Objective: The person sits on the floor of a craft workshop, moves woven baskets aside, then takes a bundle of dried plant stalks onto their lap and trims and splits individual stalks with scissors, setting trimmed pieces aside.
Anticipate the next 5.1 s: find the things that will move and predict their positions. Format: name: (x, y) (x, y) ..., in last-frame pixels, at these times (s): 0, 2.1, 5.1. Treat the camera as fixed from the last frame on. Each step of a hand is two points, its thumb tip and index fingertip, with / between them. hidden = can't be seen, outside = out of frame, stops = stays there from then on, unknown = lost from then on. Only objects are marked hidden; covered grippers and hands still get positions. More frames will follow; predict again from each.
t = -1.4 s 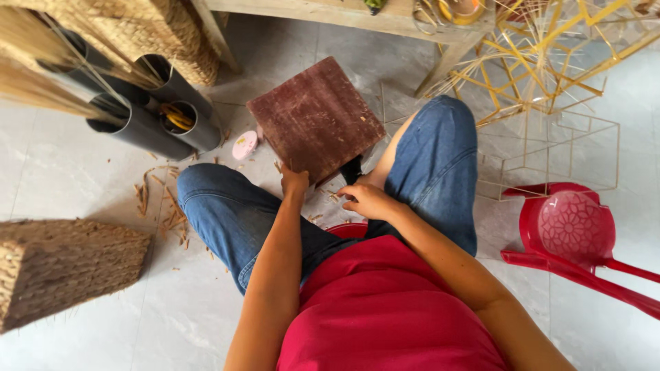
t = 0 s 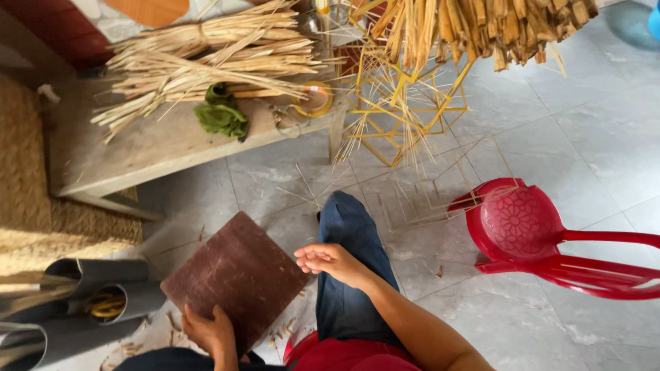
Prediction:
dark brown wooden stool: (237, 280) hidden (234, 354)
large bundle of golden dried stalks: (474, 23) (482, 5) (153, 214)
left hand: (217, 306)/(185, 305) outside outside

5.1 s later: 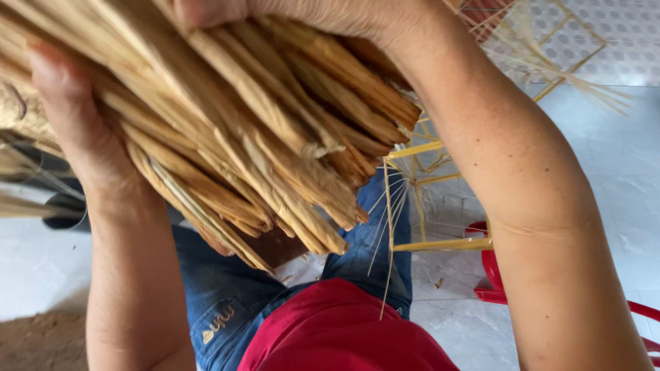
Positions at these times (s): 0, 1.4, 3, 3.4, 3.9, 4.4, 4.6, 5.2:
large bundle of golden dried stalks: (237, 113) (250, 221) (265, 221) (266, 212) (270, 209) (275, 208) (277, 208) (270, 213)
yellow wire basket frame: (443, 175) (443, 175) (609, 79) (565, 42) (554, 56) (563, 48) (542, 58) (489, 26)
left hand: (59, 87)/(96, 28) (255, 242)/(277, 238) (284, 219)/(272, 198) (286, 215)/(273, 195) stops

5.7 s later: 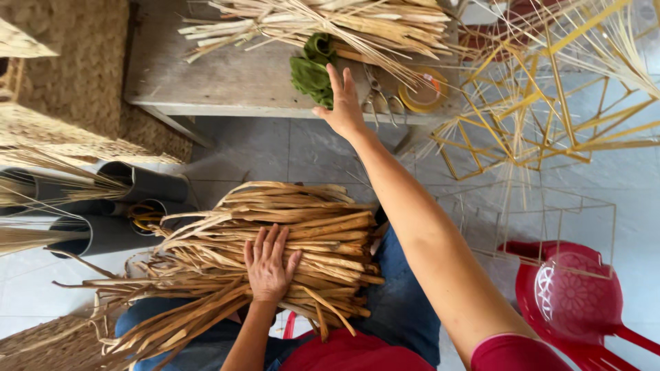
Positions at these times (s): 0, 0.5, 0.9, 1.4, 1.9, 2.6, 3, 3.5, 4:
large bundle of golden dried stalks: (270, 253) (267, 254) (274, 257) (277, 257) (280, 255) (271, 246) (271, 230) (268, 224) (265, 252)
green cloth: (312, 72) (332, 92) (565, 249) outside (554, 294) (554, 294) (554, 294) (554, 294) hidden
small black-handled knife: hidden (338, 176) (338, 176) (338, 176) (338, 176) (338, 176) (338, 176) (343, 190) (315, 159)
left hand: (299, 250)/(283, 227) (298, 252)/(282, 229) (296, 256)/(282, 234) (294, 257)/(281, 236) (294, 258)/(280, 236) (283, 198)/(265, 179) (288, 203)/(275, 190) (288, 200)/(275, 188) (293, 217)/(281, 202)
right hand: (313, 110)/(329, 61) (348, 112)/(350, 93) (613, 295)/(638, 266) outside (631, 306)/outside (344, 172)/(335, 160) (343, 190)/(331, 169) (343, 183)/(345, 179) (317, 161)/(323, 156)

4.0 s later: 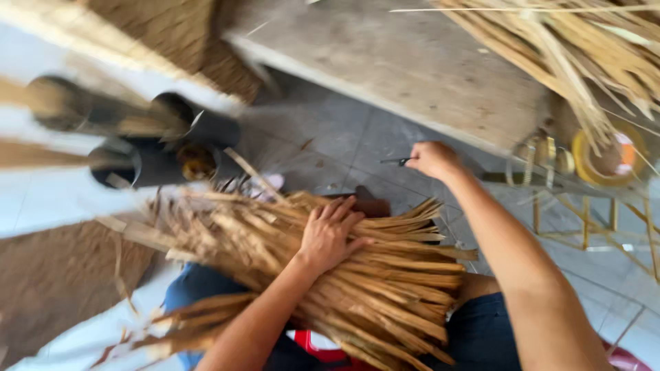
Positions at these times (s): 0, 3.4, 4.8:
large metal scissors: (540, 153) (540, 153) (414, 188)
bundle of pale split stalks: (562, 41) hidden (658, 29)
left hand: (370, 240)/(359, 213) (362, 258)/(351, 222) (357, 238)/(340, 215)

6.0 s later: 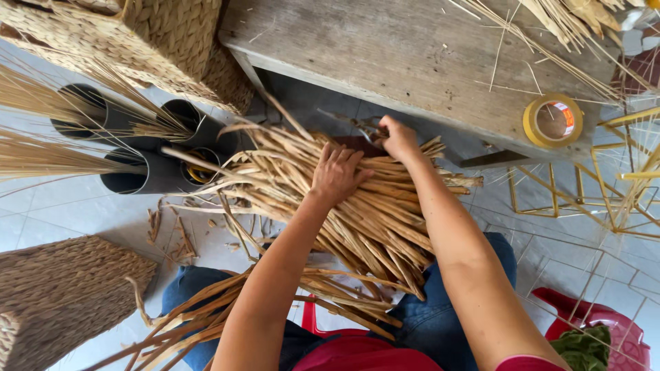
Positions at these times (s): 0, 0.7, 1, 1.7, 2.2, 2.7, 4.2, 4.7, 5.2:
large metal scissors: (363, 127) (407, 150) (424, 160) (406, 158) (421, 154) (421, 154) (504, 224) (346, 160) (412, 160)
handful of long dried stalks: (258, 299) (258, 299) (280, 279) (266, 250) (243, 257) (228, 238) (454, 290) (328, 185) (315, 195)
left hand: (371, 172)/(358, 150) (339, 297)/(341, 287) (324, 278)/(321, 274) (317, 228)/(301, 219) (272, 235)/(245, 250) (261, 207)/(245, 207) unknown
right hand: (366, 137)/(373, 121) (418, 162)/(428, 150) (435, 177)/(442, 167) (414, 170)/(420, 165) (417, 170)/(428, 162) (418, 171)/(429, 164) (456, 260)/(479, 219) (374, 178)/(378, 160) (420, 180)/(424, 166)

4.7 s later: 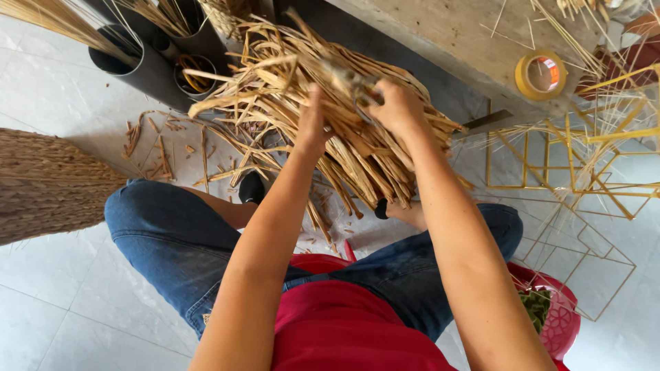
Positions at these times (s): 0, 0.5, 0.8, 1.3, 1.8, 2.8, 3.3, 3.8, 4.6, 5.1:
large metal scissors: (349, 80) (413, 88) (421, 90) (401, 109) (411, 109) (449, 161) (505, 161) (479, 152) (425, 196) (422, 215)
handful of long dried stalks: (330, 93) (315, 103) (315, 103) hidden hidden hidden hidden hidden hidden hidden
low red plastic stool: (322, 261) (322, 261) (320, 270) (329, 256) (331, 231) (341, 228) stops
single flat dried stalk: hidden hidden hidden hidden hidden (331, 172) (355, 213) (339, 219) (303, 200) (295, 195)
left hand: (319, 85)/(322, 93) (322, 224)/(320, 222) (329, 295)/(318, 285) (345, 261)/(344, 249) (332, 226)/(333, 200) (367, 181)/(380, 158) (345, 210)/(354, 210) (363, 203)/(375, 188) (348, 190)/(345, 159) (351, 187)/(342, 167)
right hand: (372, 106)/(378, 90) (415, 112)/(420, 99) (416, 120)/(420, 109) (411, 125)/(408, 118) (416, 138)/(428, 126) (428, 186)/(427, 166) (418, 196)/(426, 158) (393, 179)/(402, 158) (404, 219)/(426, 211) (399, 251)/(432, 196)

